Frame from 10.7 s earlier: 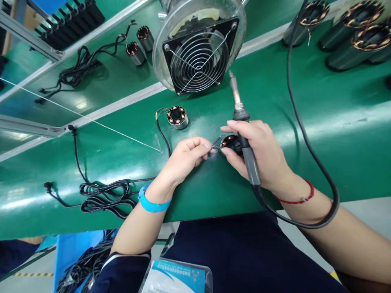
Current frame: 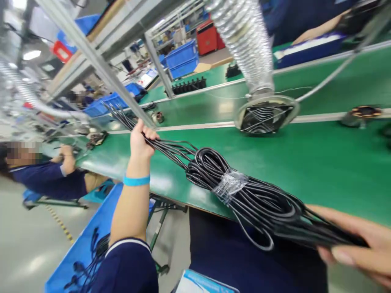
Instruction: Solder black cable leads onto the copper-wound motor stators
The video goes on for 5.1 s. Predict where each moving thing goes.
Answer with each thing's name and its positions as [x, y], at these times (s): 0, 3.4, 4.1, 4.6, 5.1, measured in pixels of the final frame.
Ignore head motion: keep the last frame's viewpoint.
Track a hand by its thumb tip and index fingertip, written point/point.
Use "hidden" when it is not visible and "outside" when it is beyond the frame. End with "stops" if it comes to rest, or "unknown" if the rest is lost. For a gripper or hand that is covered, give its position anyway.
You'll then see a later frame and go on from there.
bundle of black power cables: [226, 183] [194, 161] stops
clear plastic wrap: [230, 186] hidden hidden [260, 201] [254, 206]
left hand: [137, 115]/[140, 129] [247, 193]/[242, 195] [331, 241]/[317, 231] [258, 159]/[249, 175] [294, 197]/[282, 193]

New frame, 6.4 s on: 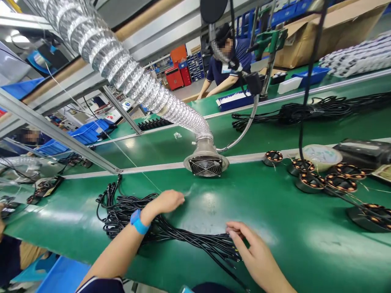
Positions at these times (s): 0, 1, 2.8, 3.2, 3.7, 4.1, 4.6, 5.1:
bundle of black power cables: [150, 224] [142, 224] [142, 233] stops
black power cable: hidden hidden [139, 193] [143, 185] [146, 186] [154, 188] [150, 195] [146, 202]
thin solder wire: [131, 163] [99, 175] [99, 175] [156, 180] [157, 174] [126, 173] [155, 168] [155, 168]
left hand: [183, 199]/[181, 205] [128, 211]/[137, 207] [117, 190]/[120, 190] [190, 213]/[195, 205] [193, 205]/[195, 207] [144, 178]/[152, 175] [134, 197]/[139, 191] [127, 195]/[133, 193]
right hand: [230, 229]/[224, 225] [181, 242]/[188, 236] [194, 208]/[194, 214] [210, 205]/[209, 198] [273, 235]/[270, 225] unknown

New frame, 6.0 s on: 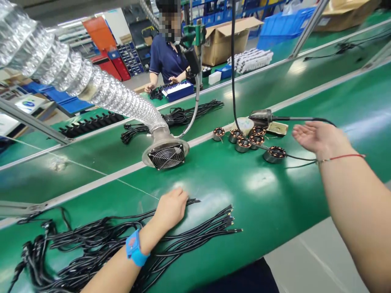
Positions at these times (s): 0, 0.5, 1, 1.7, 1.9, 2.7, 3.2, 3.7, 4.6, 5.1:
soldering iron: [286, 119] [325, 120] [324, 153] [218, 192] [205, 194] [204, 189] [205, 188] [210, 191] [205, 190] [210, 189]
copper-wound motor stator: [275, 154] [275, 154] [275, 154] [204, 189] [188, 199] [193, 195] [195, 192] [198, 190] [194, 189] [194, 189]
black power cable: [86, 234] [88, 232] [86, 233] [91, 232] [91, 232] [91, 232] [91, 232] [94, 233] [100, 227] [102, 224]
thin solder wire: [110, 177] [110, 177] [110, 177] [88, 183] [99, 182] [99, 186] stops
left hand: [184, 196]/[184, 202] [183, 192]/[185, 194] [187, 198]/[185, 204] [178, 189]/[183, 189] [179, 191]/[181, 193] [187, 197]/[185, 202] [192, 202]/[191, 208] [184, 214]/[185, 212] [183, 194]/[183, 197] [184, 193]/[188, 200]
right hand: [298, 119]/[297, 123] [324, 113]/[334, 116] [291, 155]/[291, 151] [210, 194]/[207, 192] [198, 202]/[191, 198] [193, 201]/[192, 190] [193, 198]/[194, 186] [199, 197]/[196, 180] [189, 191]/[194, 176] [193, 193]/[196, 179]

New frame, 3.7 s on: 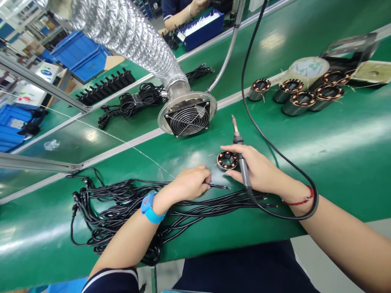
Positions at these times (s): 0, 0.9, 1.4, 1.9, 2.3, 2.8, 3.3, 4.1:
soldering iron: [243, 163] [242, 161] [249, 160] [237, 167] [238, 165] [258, 186] [253, 187] [247, 182]
thin solder wire: [125, 144] [125, 144] [125, 144] [125, 144] [125, 144] [120, 157] [122, 157] [123, 156]
left hand: [206, 184]/[208, 183] [210, 164]/[208, 168] [211, 164]/[214, 172] [216, 172]/[215, 188] [215, 168]/[211, 171] [205, 160]/[205, 161] stops
right hand: [228, 169]/[225, 150] [219, 161]/[227, 142] [223, 163]/[229, 146] [216, 172]/[218, 152] [220, 168]/[222, 151] [236, 175]/[239, 168] [233, 177]/[233, 172] [229, 175]/[226, 162]

